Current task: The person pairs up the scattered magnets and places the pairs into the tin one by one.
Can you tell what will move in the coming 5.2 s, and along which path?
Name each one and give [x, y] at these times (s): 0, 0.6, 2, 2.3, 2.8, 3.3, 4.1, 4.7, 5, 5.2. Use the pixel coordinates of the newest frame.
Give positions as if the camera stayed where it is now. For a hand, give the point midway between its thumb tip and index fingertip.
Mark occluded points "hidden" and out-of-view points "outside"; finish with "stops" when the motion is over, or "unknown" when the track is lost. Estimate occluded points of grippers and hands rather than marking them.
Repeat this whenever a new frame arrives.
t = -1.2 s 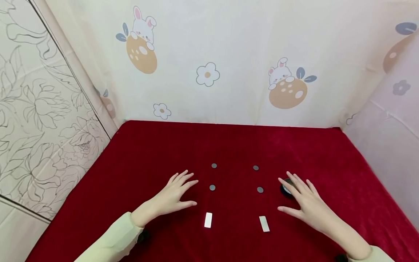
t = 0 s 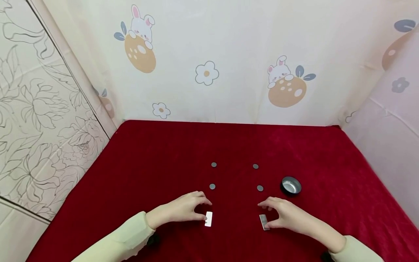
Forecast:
silver rectangular bar magnet: [209, 219] [208, 219] [221, 216] [224, 217] [227, 217] [233, 218] [235, 218] [235, 220] [238, 217] [242, 210]
silver rectangular bar magnet: [264, 222] [264, 222] [249, 217] [247, 216] [243, 216] [239, 217] [241, 219] [242, 220] [245, 218] [248, 211]
left hand: [215, 214] [216, 223] [227, 220] [231, 220] [233, 220] [239, 221] [241, 220] [243, 220] [246, 216] [250, 209]
right hand: [269, 218] [271, 226] [256, 222] [253, 222] [250, 220] [247, 220] [245, 223] [258, 216] [269, 206] [279, 200]

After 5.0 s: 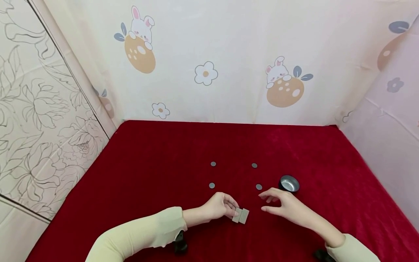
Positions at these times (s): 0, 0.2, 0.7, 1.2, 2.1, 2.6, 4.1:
silver rectangular bar magnet: [237, 215] [241, 209] [249, 195] [260, 189] [275, 184] [280, 183] [284, 184]
silver rectangular bar magnet: [244, 216] [247, 209] [256, 194] [266, 188] [281, 182] [285, 181] [289, 183]
left hand: [245, 214] [249, 207] [256, 191] [267, 185] [282, 181] [287, 180] [290, 180]
right hand: [268, 204] [277, 198] [295, 188] [299, 184] stops

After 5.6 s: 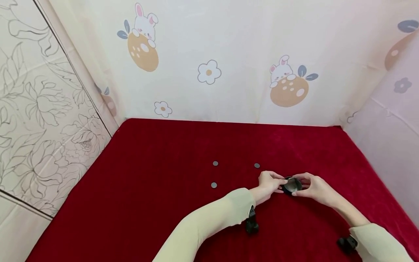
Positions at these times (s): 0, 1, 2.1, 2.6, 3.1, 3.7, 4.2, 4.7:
gray round disc magnet: [214, 185] hidden [214, 185] [214, 185] [221, 186] [230, 187] [234, 188] [237, 189]
gray round disc magnet: hidden [262, 187] [261, 187] [261, 188] [255, 187] [245, 188] [242, 189] [241, 190]
left hand: [294, 181] [265, 178] [223, 186] [223, 188] [229, 189] [239, 190] [243, 191] [245, 191]
right hand: [300, 186] [283, 180] [267, 188] [268, 190] [262, 190] [251, 190] [248, 191] [247, 192]

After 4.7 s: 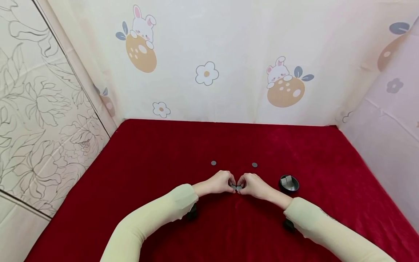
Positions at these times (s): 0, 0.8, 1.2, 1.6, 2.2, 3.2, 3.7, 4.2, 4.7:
gray round disc magnet: [234, 188] [235, 188] [235, 187] [236, 187] [239, 187] [258, 184] [267, 182] [279, 180] [286, 181]
gray round disc magnet: [238, 188] [239, 189] [239, 188] [239, 189] [241, 190] [260, 186] [269, 184] [282, 182] [289, 183]
left hand: [242, 190] [246, 192] [246, 191] [247, 191] [248, 192] [267, 188] [276, 186] [288, 184] [296, 186]
right hand: [244, 191] [268, 185] [286, 184] [298, 182] [305, 182] [301, 185] stops

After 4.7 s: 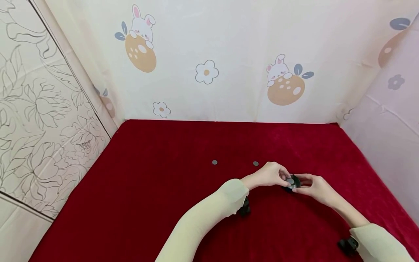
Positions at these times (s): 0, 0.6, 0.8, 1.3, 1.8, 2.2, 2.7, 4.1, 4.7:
gray round disc magnet: [215, 162] [215, 162] [215, 162] [215, 162] [215, 162] hidden hidden [215, 163] [226, 169]
gray round disc magnet: [255, 164] [255, 164] [255, 164] [255, 164] [255, 164] [255, 164] [255, 164] [255, 166] [245, 171]
left hand: [298, 184] [301, 182] [301, 181] [288, 177] [271, 175] [251, 168] [232, 164] [224, 165] [235, 171]
right hand: [301, 183] [302, 182] [301, 182] [300, 183] [293, 174] [280, 168] [267, 165] [261, 168] [251, 172]

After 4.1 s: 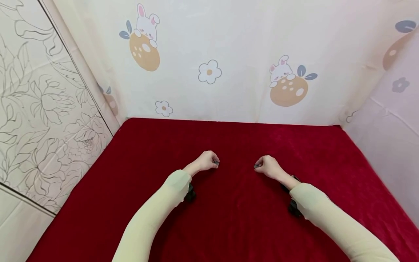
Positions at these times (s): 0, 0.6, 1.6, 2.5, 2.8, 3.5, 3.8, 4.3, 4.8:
gray round disc magnet: [217, 163] [228, 169] [236, 172] [236, 173] [236, 172] [238, 172] [237, 172] [236, 172] [241, 170]
gray round disc magnet: [256, 167] [246, 171] [239, 173] [239, 174] [239, 173] [240, 174] [240, 174] [239, 174] [244, 171]
left hand: [226, 165] [236, 171] [244, 176] [245, 172] [247, 175] [248, 176] [247, 176] [246, 176] [251, 174]
right hand: [262, 168] [252, 173] [245, 175] [257, 175] [266, 176] [291, 179] [297, 181] [303, 182] [307, 184]

